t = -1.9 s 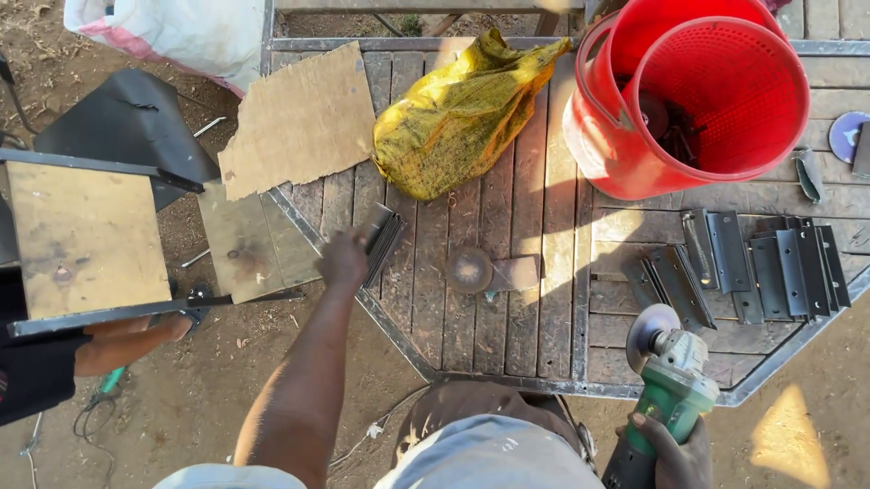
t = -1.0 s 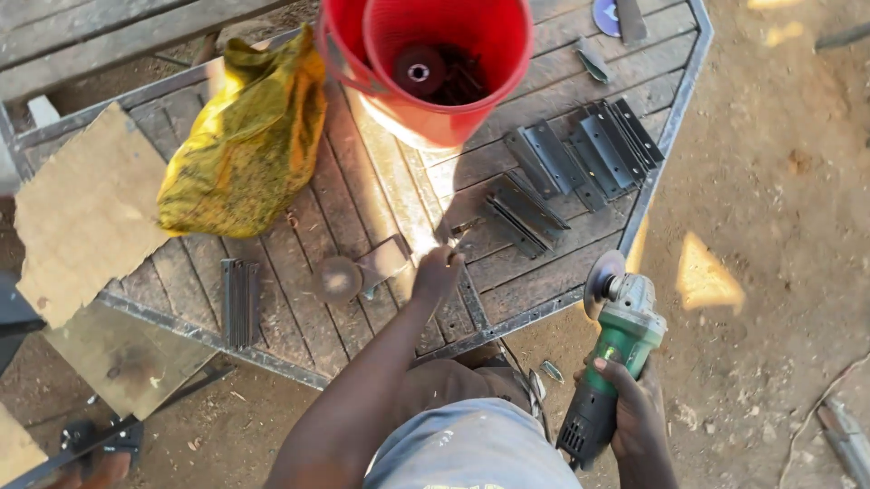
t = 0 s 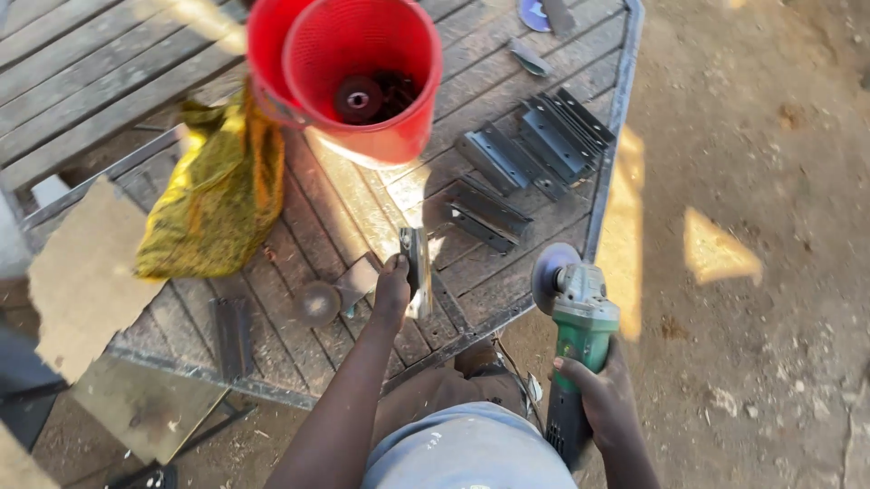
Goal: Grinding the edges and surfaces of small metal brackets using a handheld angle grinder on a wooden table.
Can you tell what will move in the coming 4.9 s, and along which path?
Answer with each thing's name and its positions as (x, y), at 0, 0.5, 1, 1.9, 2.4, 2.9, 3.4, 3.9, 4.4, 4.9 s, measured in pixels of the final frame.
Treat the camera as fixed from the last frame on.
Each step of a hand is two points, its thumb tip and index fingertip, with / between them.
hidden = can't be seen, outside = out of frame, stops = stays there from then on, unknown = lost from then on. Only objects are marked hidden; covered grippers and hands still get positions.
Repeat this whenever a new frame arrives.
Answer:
green angle grinder: (578, 346) (440, 342) (450, 368) (456, 382) (458, 382) (458, 393) (464, 404) (464, 414) (476, 415) (479, 416)
dark metal angle bracket: (415, 272) (372, 325) (373, 343) (383, 344) (378, 342) (370, 349) stops
left hand: (407, 260)/(416, 256) (354, 299)/(370, 307) (361, 308)/(364, 330) (374, 346)/(384, 340) (370, 346)/(378, 329) (359, 360)/(367, 335) (353, 358)/(365, 344) (359, 362)/(371, 348) (353, 363)/(367, 348) (356, 354)/(368, 343)
right hand: (558, 363)/(579, 331) (417, 370)/(449, 322) (434, 396)/(455, 351) (441, 410)/(464, 376) (443, 412)/(466, 368) (442, 421)/(461, 372) (447, 434)/(462, 372) (452, 446)/(458, 379) (469, 444)/(469, 387) (469, 451)/(471, 385)

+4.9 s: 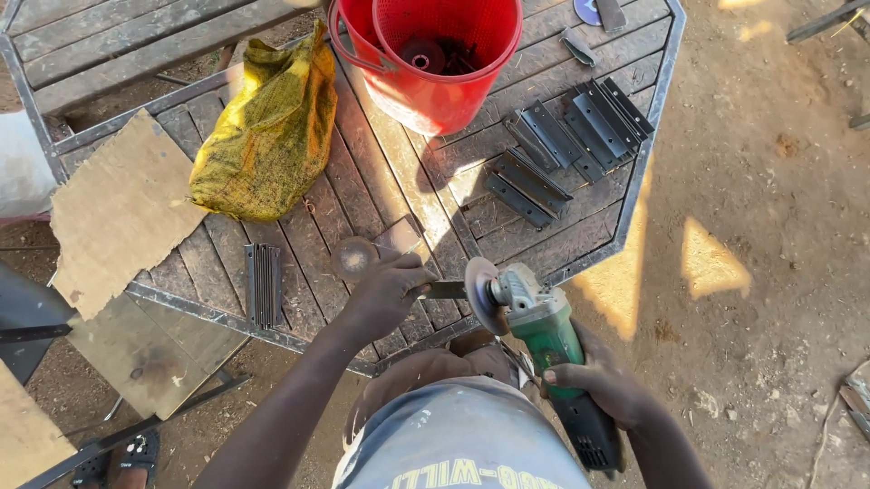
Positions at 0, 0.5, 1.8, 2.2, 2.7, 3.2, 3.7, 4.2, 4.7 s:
green angle grinder: (551, 349) (557, 336) (551, 322) (555, 312) (562, 321) (544, 330) (519, 341) (534, 341) (542, 341)
dark metal angle bracket: (438, 289) (417, 268) (453, 278) (456, 293) (426, 267) (385, 231) (405, 267) (411, 266) (412, 264)
left hand: (425, 288)/(435, 280) (406, 273)/(420, 272) (437, 250)/(445, 274) (440, 265)/(440, 295) (413, 247)/(416, 259) (389, 210)/(366, 208) (399, 232)/(386, 224) stops
right hand: (547, 376)/(537, 325) (544, 360)/(545, 310) (544, 346)/(543, 307) (540, 338)/(556, 307) (542, 343)/(559, 307) (530, 363)/(545, 321) (510, 373)/(522, 332) (516, 373)/(533, 334) (527, 374)/(544, 335)

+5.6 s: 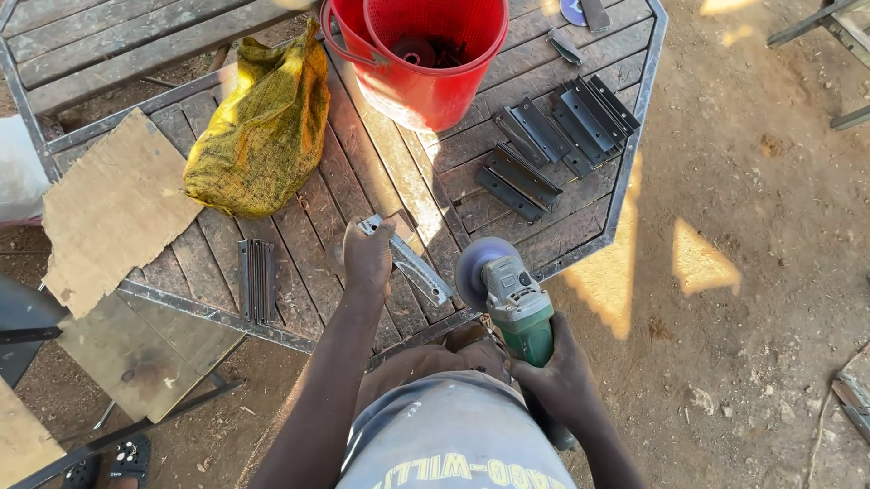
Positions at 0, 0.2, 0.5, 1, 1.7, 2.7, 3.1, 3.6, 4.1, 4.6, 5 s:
green angle grinder: (525, 329) (518, 330) (510, 340) (510, 341) (518, 337) (539, 320) (524, 304) stops
dark metal angle bracket: (408, 261) (406, 262) (405, 261) (406, 264) (399, 252) (404, 246) (415, 212) (418, 225) (405, 226) (406, 220) (410, 218)
left hand: (391, 220)/(354, 218) (391, 221)/(352, 219) (389, 219)/(354, 215) (396, 221)/(355, 218) (386, 214)/(375, 219) (359, 197)/(355, 220) (365, 176)/(370, 190) (376, 179)/(374, 191) (364, 170)/(359, 182) (363, 160)/(361, 170) (367, 161)/(361, 171)
right hand: (512, 363)/(531, 332) (507, 366)/(525, 336) (504, 376)/(518, 339) (502, 375)/(516, 335) (510, 371)/(524, 322) (522, 341)/(538, 302) (509, 332)/(519, 289) (510, 337)/(514, 291) (507, 343)/(511, 287) (511, 341)/(515, 288) (513, 344)/(514, 294)

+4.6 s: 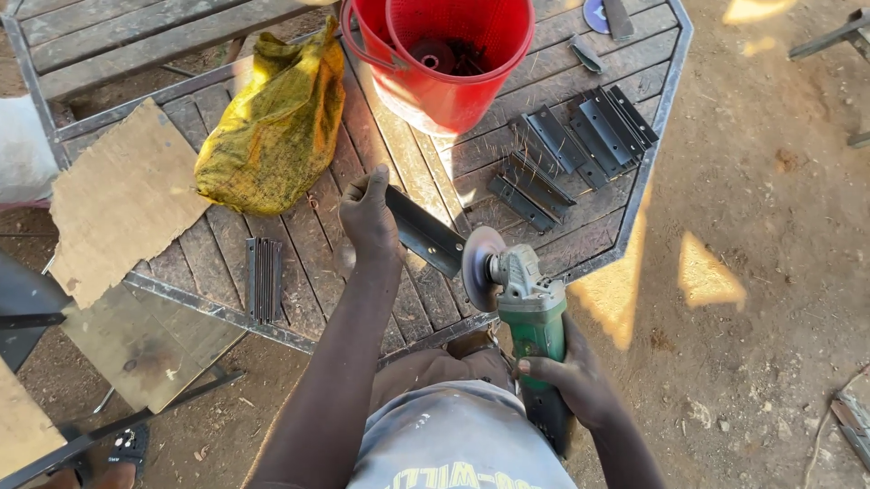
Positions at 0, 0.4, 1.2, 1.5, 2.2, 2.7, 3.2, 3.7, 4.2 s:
green angle grinder: (536, 331) (536, 334) (560, 338) (564, 341) (554, 340) (520, 331) (526, 334) (534, 340) (534, 334)
dark metal angle bracket: (421, 232) (426, 230) (412, 256) (411, 254) (398, 262) (418, 214) (429, 230) (428, 222) (427, 220)
left hand: (381, 170)/(378, 179) (386, 172)/(379, 181) (402, 202)/(389, 183) (393, 208)/(392, 195) (362, 243)/(373, 245) (377, 173)/(382, 186) (403, 185)/(402, 197) (390, 177)/(387, 186) (383, 162)/(377, 182)
right hand: (524, 365)/(529, 308) (525, 368)/(528, 315) (542, 360)/(555, 316) (546, 360)/(557, 322) (537, 361)/(550, 322) (509, 363)/(514, 310) (519, 369)/(523, 307) (520, 374)/(526, 314) (520, 372)/(535, 319)

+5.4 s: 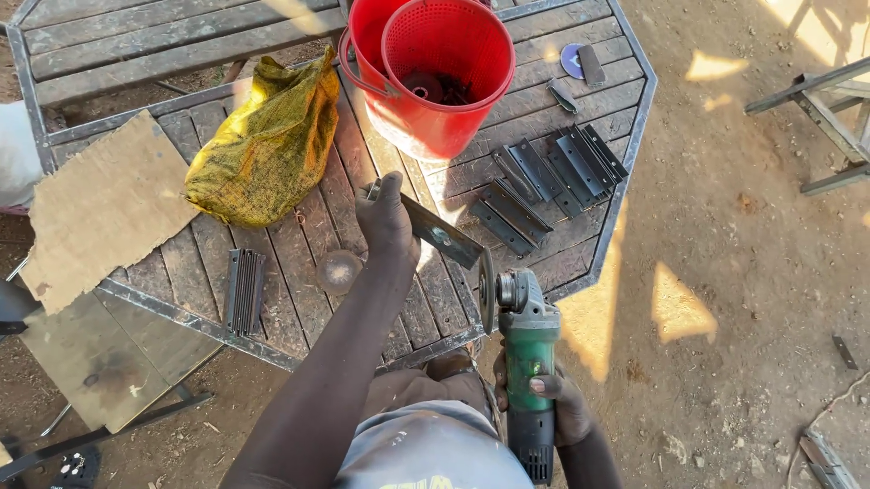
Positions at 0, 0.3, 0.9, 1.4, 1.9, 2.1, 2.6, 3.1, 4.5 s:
green angle grinder: (527, 360) (524, 358) (555, 357) (528, 348) (531, 353) (535, 357) (535, 357) (539, 360) (522, 336)
dark metal angle bracket: (431, 230) (423, 236) (379, 289) (420, 279) (462, 282) (465, 284) (463, 270) (461, 280) (245, 288)
left hand: (401, 174)/(384, 184) (393, 178)/(376, 188) (365, 247)/(373, 266) (417, 237)/(408, 240) (463, 251)/(456, 255) (466, 254)/(457, 258) (454, 273)/(462, 249) (446, 286)/(462, 270) (222, 284)/(224, 280)
right hand: (531, 383)/(503, 356) (523, 386)/(508, 354) (552, 364)/(534, 355) (530, 357)/(504, 345) (535, 367)/(507, 354) (538, 372)/(510, 358) (533, 373)/(519, 349) (537, 374)/(526, 349) (510, 345)/(516, 335)

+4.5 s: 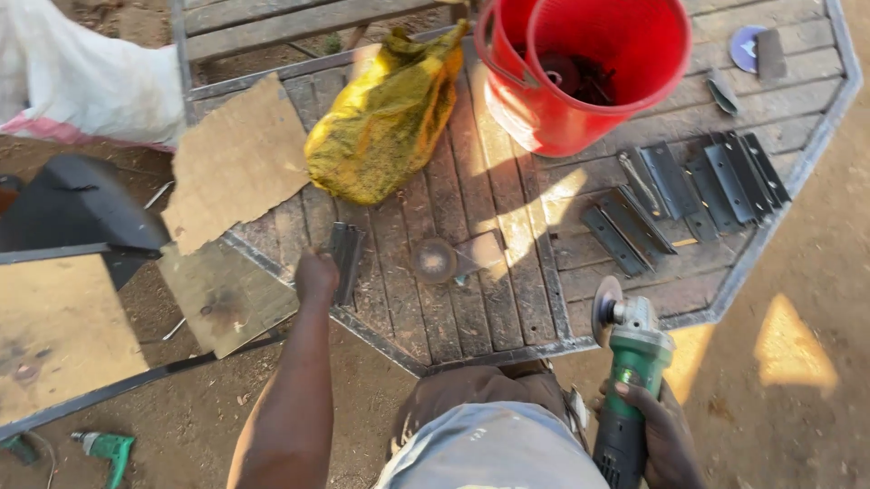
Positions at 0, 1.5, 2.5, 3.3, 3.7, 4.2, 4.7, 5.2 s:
green angle grinder: (632, 380) (728, 417) (573, 321) (584, 342) (586, 346) (587, 362) (589, 366) (584, 325)
dark metal angle bracket: hidden (541, 259) (485, 302) (471, 307) (482, 310) (471, 323) (486, 315) (477, 304)
left hand: (324, 256)/(325, 251) (522, 255)/(523, 241) (475, 271)/(471, 293) (463, 282)/(471, 304) (473, 287)/(471, 309) (466, 288)/(465, 311) (478, 327)/(485, 320) (466, 317)/(473, 299)
right hand: (618, 388)/(622, 376) (715, 419)/(717, 412) (560, 347)/(582, 314) (572, 369)/(588, 335) (573, 377)/(588, 343) (575, 391)/(586, 345) (573, 393)/(592, 360) (528, 357)/(546, 311)

